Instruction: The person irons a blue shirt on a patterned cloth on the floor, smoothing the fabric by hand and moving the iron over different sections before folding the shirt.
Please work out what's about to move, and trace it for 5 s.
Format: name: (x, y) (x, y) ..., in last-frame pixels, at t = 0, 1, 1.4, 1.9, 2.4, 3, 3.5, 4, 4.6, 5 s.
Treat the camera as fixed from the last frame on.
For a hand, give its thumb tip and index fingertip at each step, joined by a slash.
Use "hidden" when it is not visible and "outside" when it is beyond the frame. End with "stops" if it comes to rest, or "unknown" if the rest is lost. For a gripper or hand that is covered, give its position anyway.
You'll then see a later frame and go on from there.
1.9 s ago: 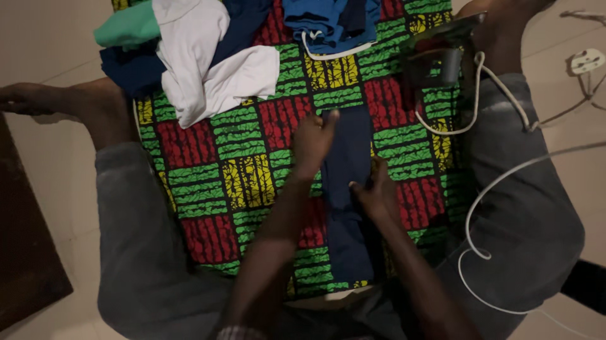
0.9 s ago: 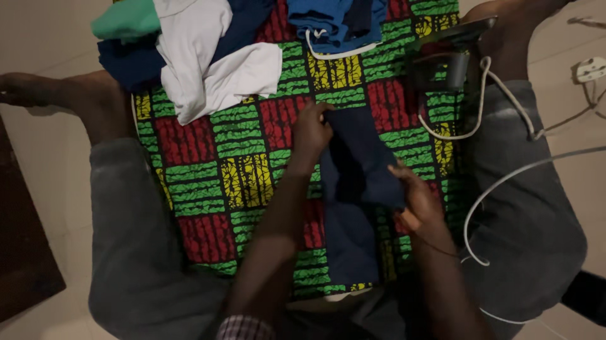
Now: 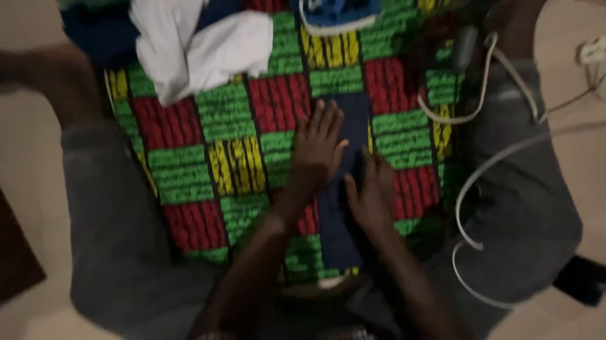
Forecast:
navy blue folded shirt: (341, 179) (342, 182) (344, 189) (344, 195) (345, 180) (336, 176) (343, 184) (343, 205) (350, 233) (338, 213)
clothes iron with white cord: (453, 45) (384, 109) (350, 130) (345, 146) (381, 104) (445, 85) (447, 96) (443, 100) (340, 187) (336, 159)
left hand: (338, 141)/(335, 114) (346, 246)/(343, 230) (338, 221)/(336, 219) (336, 206)/(324, 202) (329, 162)/(321, 162) (332, 162)/(321, 172) (348, 209)/(351, 208) (347, 257)/(347, 252) (313, 244)/(305, 241) (336, 292)/(345, 261)
right hand: (345, 180)/(364, 152) (385, 116)/(387, 117) (348, 103)/(349, 124) (341, 124)/(348, 149) (389, 86)/(388, 101) (437, 87)/(449, 85) (427, 106)/(460, 103) (428, 107)/(444, 104) (341, 177)/(341, 186) (340, 141)/(343, 160)

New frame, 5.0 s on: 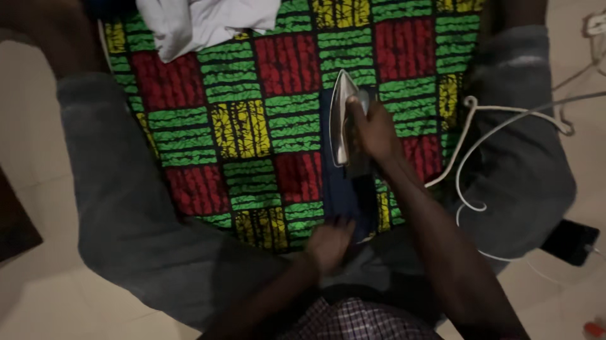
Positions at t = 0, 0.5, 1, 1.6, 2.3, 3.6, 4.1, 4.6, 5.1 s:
navy blue folded shirt: (345, 179) (353, 172) (355, 165) (355, 165) (355, 165) (370, 128) (352, 162) (352, 162) (371, 138)
clothes iron with white cord: (348, 123) (365, 112) (368, 182) (367, 158) (369, 141) (355, 162) (369, 194) (368, 200) (356, 174)
left hand: (339, 256)/(349, 227) (344, 251)/(346, 223) (339, 126)/(342, 103) (334, 108)/(339, 85) (333, 107)/(332, 83) (361, 88)/(348, 88) (338, 128)/(342, 119) (344, 134)/(347, 103) (341, 108)/(346, 97)
right hand: (353, 104)/(354, 124) (370, 90)/(367, 109) (376, 165)/(375, 177) (374, 141)/(367, 157) (375, 125)/(367, 142) (353, 151)/(352, 170) (378, 182)/(369, 196) (379, 190)/(370, 196) (355, 169)/(354, 184)

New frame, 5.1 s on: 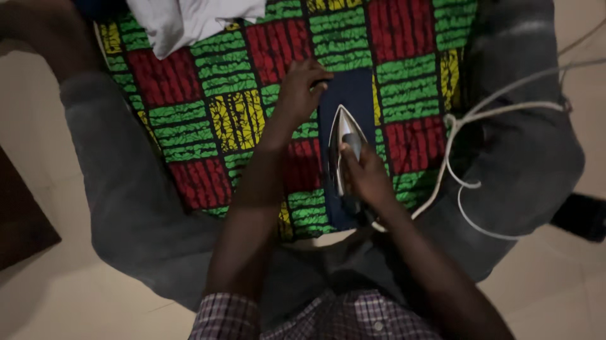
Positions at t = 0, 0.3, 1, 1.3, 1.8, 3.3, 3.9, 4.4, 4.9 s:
navy blue folded shirt: (358, 118) (344, 140) (346, 143) (337, 148) (341, 130) (342, 141) (333, 137) (341, 144) (347, 97)
clothes iron with white cord: (347, 157) (343, 192) (355, 197) (364, 148) (347, 193) (450, 55) (448, 49) stops
left hand: (326, 90)/(330, 78) (324, 91)/(328, 80) (325, 84)/(328, 68) (333, 88)/(326, 72) (330, 60)/(324, 48) (327, 155)/(306, 137) (336, 192)/(330, 189) (332, 194)/(315, 174) (329, 109)/(319, 116)
right hand: (344, 152)/(345, 168) (341, 189)/(341, 186) (359, 190)/(354, 198) (378, 132)/(371, 147) (350, 198)/(346, 196) (422, 78)/(436, 69) (339, 190)/(354, 186) (354, 191)/(364, 165) (356, 115)/(350, 108)

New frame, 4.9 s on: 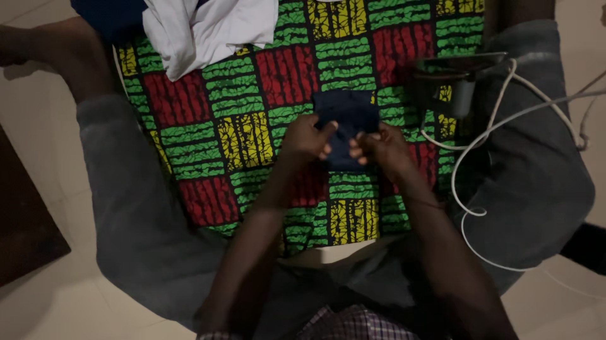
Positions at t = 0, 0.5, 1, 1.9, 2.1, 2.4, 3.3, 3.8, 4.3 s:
navy blue folded shirt: (346, 130) (337, 98) (330, 98) stops
clothes iron with white cord: (453, 85) (453, 85) (453, 85) (334, 126) (321, 100) (345, 141) (344, 124) (341, 131) (338, 135)
left hand: (335, 128)/(326, 134) (330, 111)/(307, 93) (349, 122)/(353, 95) (269, 79)/(240, 57) (298, 128)/(282, 112) (306, 147)/(295, 131) (309, 154)/(309, 141) (290, 153)/(289, 131) (289, 99)/(288, 82)
right hand: (361, 135)/(355, 128) (357, 115)/(371, 109) (363, 147)/(389, 128) (327, 115)/(336, 117) (317, 87)/(330, 93) (340, 126)/(353, 128) (340, 112)/(353, 111) (336, 121)/(352, 120) (329, 116)/(334, 136)

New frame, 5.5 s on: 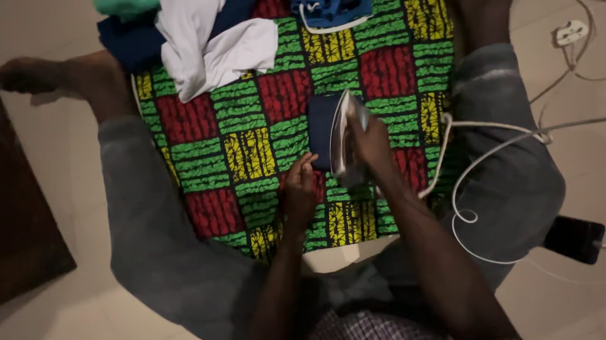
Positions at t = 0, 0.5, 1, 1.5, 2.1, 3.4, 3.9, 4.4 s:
clothes iron with white cord: (348, 137) (343, 167) (327, 135) (335, 139) (342, 170) (410, 111) (357, 163) (353, 156)
left hand: (305, 165)/(310, 153) (284, 168)/(300, 162) (273, 174)/(281, 171) (276, 160)/(294, 165) (293, 117)/(301, 115) (326, 159)/(322, 140) (320, 133)/(320, 111) (319, 124)/(314, 107)
right hand: (349, 115)/(351, 133) (338, 157)/(349, 164) (323, 122)/(330, 128) (326, 126)/(332, 142) (345, 172)/(339, 186) (410, 113)/(402, 130) (355, 153)/(352, 163) (352, 143)/(350, 145)

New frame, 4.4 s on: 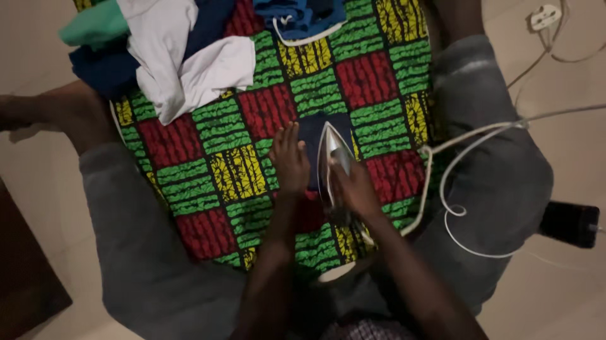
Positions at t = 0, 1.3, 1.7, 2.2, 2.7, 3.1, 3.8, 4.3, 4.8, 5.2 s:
navy blue folded shirt: (316, 146) (321, 131) (298, 154) (281, 162) stops
clothes iron with white cord: (335, 170) (376, 184) (387, 171) (309, 146) (301, 139) (316, 167) (294, 149) (312, 168) (295, 153) (298, 152)
left hand: (303, 140)/(296, 123) (318, 143)/(311, 113) (317, 203)/(321, 185) (292, 181)/(292, 182) (296, 182)/(290, 175) (262, 180)/(270, 181) (277, 191)/(280, 196) (271, 185)/(279, 186) (273, 175)/(279, 177) (275, 172)/(278, 168)
right hand: (333, 158)/(332, 159) (387, 171)/(380, 179) (392, 166)/(386, 172) (305, 135)/(308, 146) (285, 127)/(301, 130) (301, 157)/(311, 154) (276, 136)/(290, 146) (298, 162)/(308, 161) (280, 145)/(293, 155) (283, 142)/(294, 156)

